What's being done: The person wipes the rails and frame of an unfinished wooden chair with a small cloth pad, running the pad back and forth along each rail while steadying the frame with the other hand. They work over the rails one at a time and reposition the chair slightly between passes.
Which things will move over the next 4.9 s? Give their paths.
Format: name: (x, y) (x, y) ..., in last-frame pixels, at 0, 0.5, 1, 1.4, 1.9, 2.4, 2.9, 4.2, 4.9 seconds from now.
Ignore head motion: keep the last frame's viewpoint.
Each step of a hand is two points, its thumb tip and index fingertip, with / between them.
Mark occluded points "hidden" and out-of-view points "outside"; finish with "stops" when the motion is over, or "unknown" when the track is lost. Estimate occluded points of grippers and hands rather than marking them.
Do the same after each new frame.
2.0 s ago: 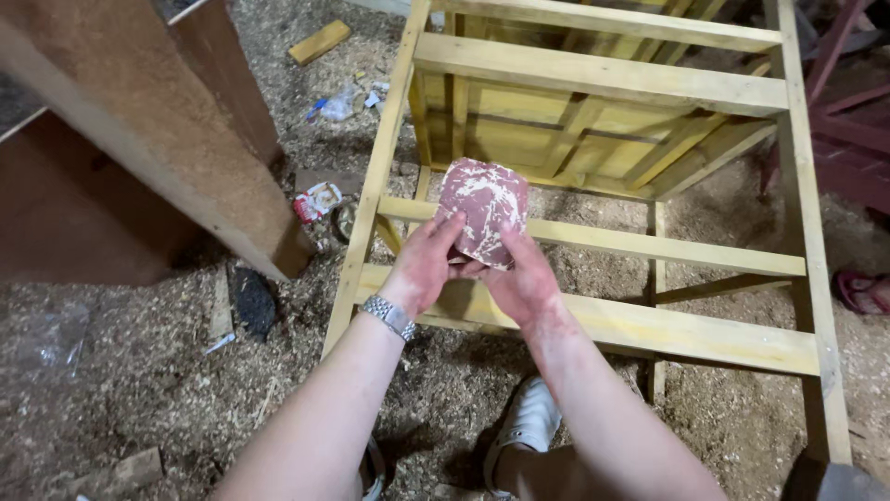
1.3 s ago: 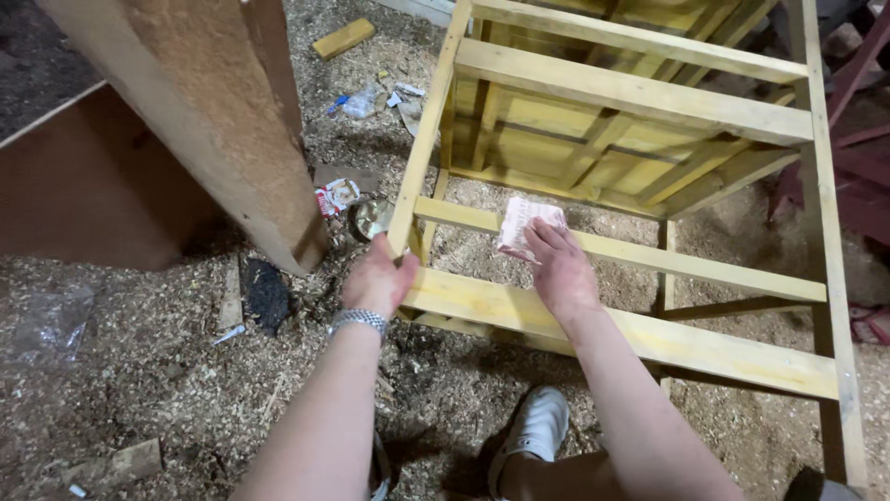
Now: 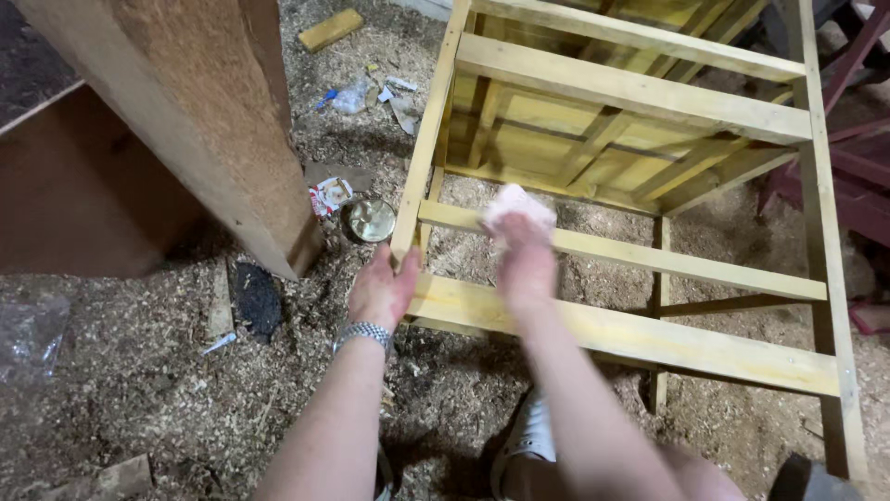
pink and white sanding pad: (519, 213) (543, 219) (549, 217) (434, 207) (446, 210) (448, 199) (463, 207) (448, 217) (522, 227)
left hand: (415, 253)/(396, 267) (408, 242)/(393, 251) (406, 244)/(388, 258) (404, 236)/(393, 250) (401, 234)/(389, 250) (403, 237)/(389, 257) (406, 236)/(393, 261) (403, 245)/(391, 263) (405, 247)/(378, 210)
right hand: (511, 247)/(492, 217) (541, 241)/(527, 213) (539, 243)/(526, 205) (448, 250)/(435, 208) (451, 252)/(440, 214) (453, 235)/(447, 198) (476, 246)/(464, 210) (469, 260)/(449, 224) (525, 254)/(519, 227)

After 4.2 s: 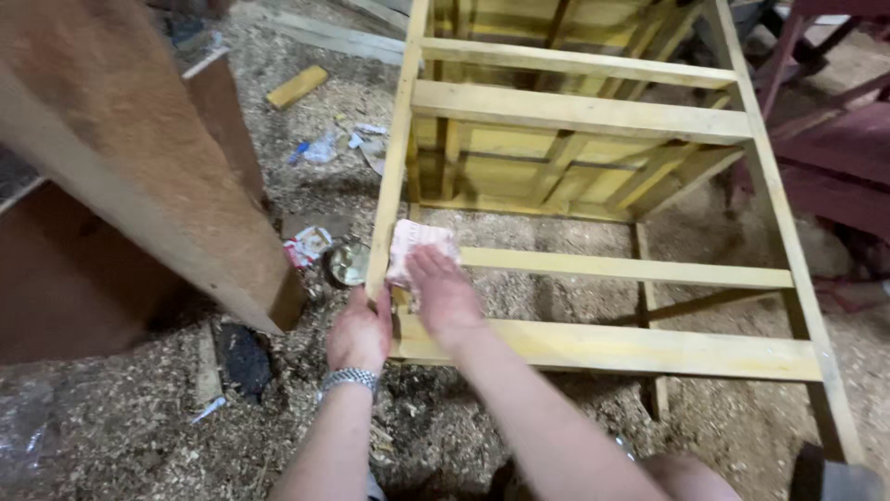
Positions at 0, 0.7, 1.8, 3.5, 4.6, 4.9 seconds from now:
pink and white sanding pad: (420, 250) (492, 251) (545, 251) (720, 257) (410, 245) (613, 246)
left hand: (377, 285)/(369, 304) (379, 287)/(349, 254) (478, 292)/(454, 247) (494, 275)/(466, 252) (377, 297)/(333, 262) (377, 298)/(358, 297)
right hand: (447, 290)/(422, 258) (498, 277)/(490, 251) (559, 300)/(548, 258) (707, 284)/(699, 264) (415, 279)/(396, 246) (600, 263)/(599, 242)

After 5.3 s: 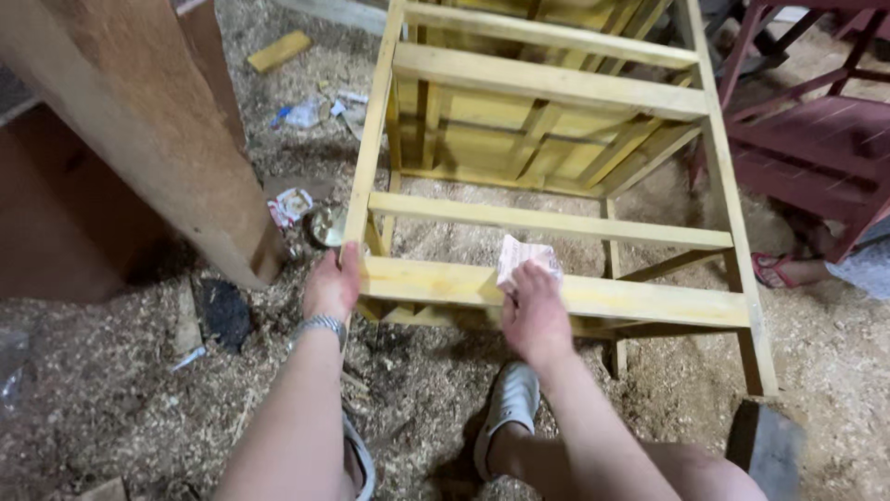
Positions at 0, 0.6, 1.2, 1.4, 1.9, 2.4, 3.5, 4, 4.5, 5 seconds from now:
pink and white sanding pad: (527, 262) (382, 260) (507, 270) (436, 259) (597, 287) (557, 272) (618, 279) (689, 293) (557, 276) (844, 333)
left hand: (353, 245)/(344, 256) (342, 247)/(341, 261) (387, 271)/(373, 234) (386, 267)/(376, 235) (470, 281)/(454, 259) (480, 268)/(449, 251) (459, 268)/(441, 266) (456, 270)/(437, 267) (453, 271)/(435, 265) (558, 301)/(544, 259)
right hand: (506, 292)/(516, 264) (371, 306)/(382, 267) (487, 301)/(502, 258) (416, 300)/(421, 260) (576, 303)/(599, 286) (549, 285)/(556, 259) (595, 296)/(604, 262) (669, 308)/(676, 274) (552, 307)/(558, 267) (803, 362)/(831, 334)

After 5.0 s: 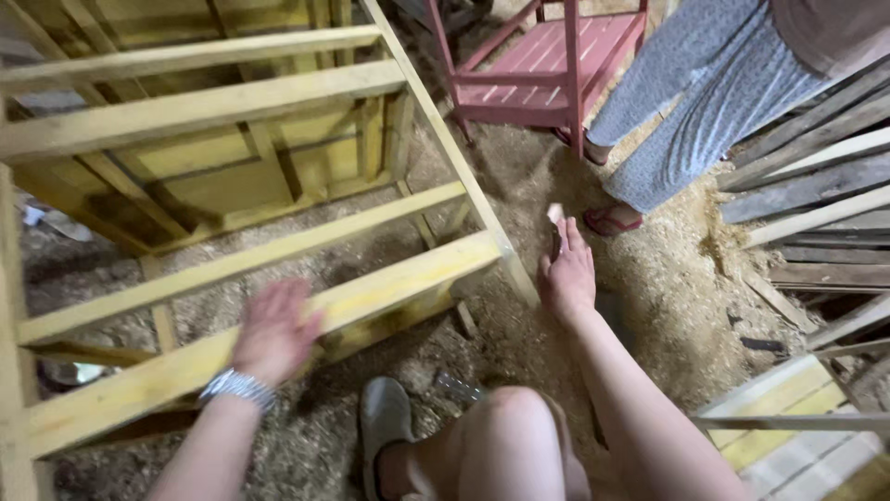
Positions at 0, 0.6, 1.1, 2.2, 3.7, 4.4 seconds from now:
pink and white sanding pad: (556, 218) (505, 261) (521, 257) (480, 219) (455, 216) (460, 221)
left hand: (327, 309)/(305, 272) (389, 275)/(358, 267) (388, 279)/(359, 273) (391, 275)/(361, 284) stops
right hand: (541, 256)/(552, 222) (504, 261)/(513, 234) (473, 244)/(488, 210) (473, 223)/(480, 186) (448, 235)/(463, 193) (476, 239)/(470, 223)

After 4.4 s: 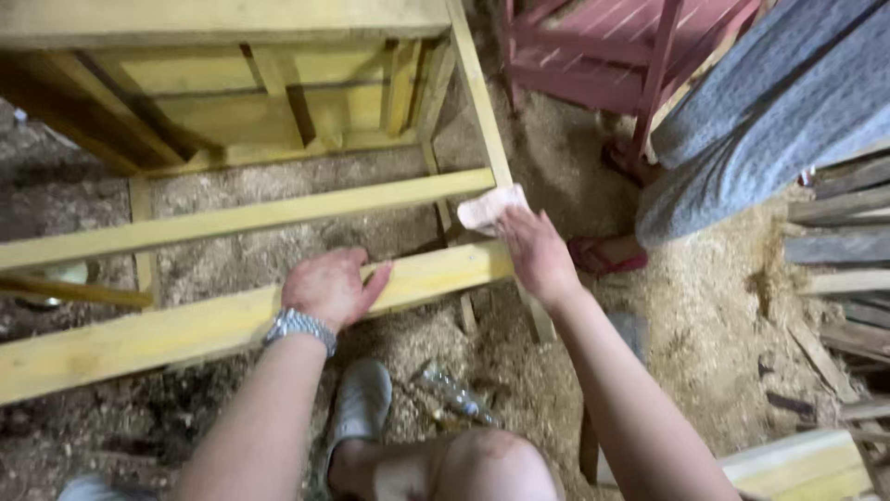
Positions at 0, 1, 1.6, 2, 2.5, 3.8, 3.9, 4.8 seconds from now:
pink and white sanding pad: (491, 210) (546, 216) (510, 217) (501, 200) (498, 202) (507, 249) (509, 257) (506, 190)
right hand: (504, 236)/(501, 215) (553, 227)/(548, 221) (522, 247)/(518, 236) (515, 224)/(489, 202) (510, 230)/(497, 205) (503, 272)/(512, 227) (508, 285)/(514, 240) (489, 206)/(512, 174)

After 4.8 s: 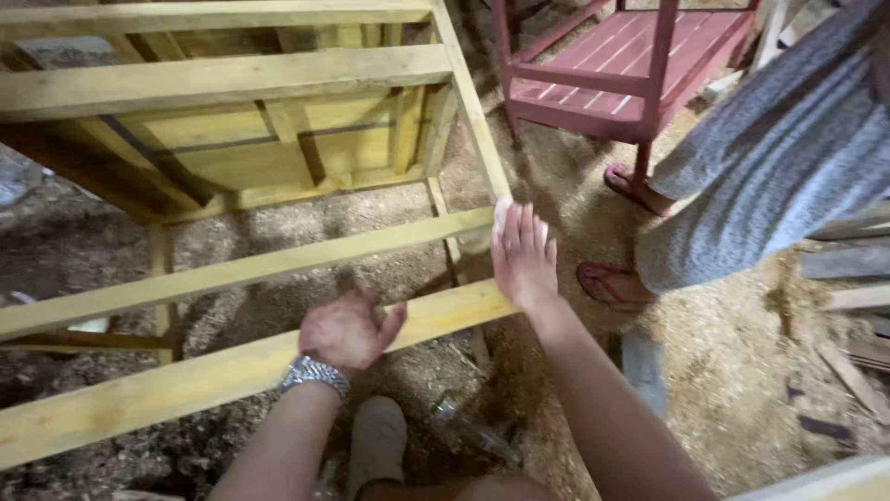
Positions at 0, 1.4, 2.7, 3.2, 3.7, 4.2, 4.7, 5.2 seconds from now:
pink and white sanding pad: (512, 223) (496, 131) (495, 138) (481, 104) (471, 112) (462, 120) (474, 147) (478, 143)
left hand: (403, 312)/(371, 312) (382, 235)/(359, 262) (385, 235)/(355, 253) (386, 232)/(354, 241) (385, 235)/(354, 250) (386, 237)/(353, 251) (386, 236)/(354, 250) (393, 239)/(364, 257)
right hand: (496, 239)/(516, 206) (457, 139)/(463, 104) (464, 163)/(466, 120) (449, 109)/(461, 71) (452, 110)/(470, 75) (458, 136)/(476, 94) (469, 173)/(488, 126) (475, 161)/(492, 121)

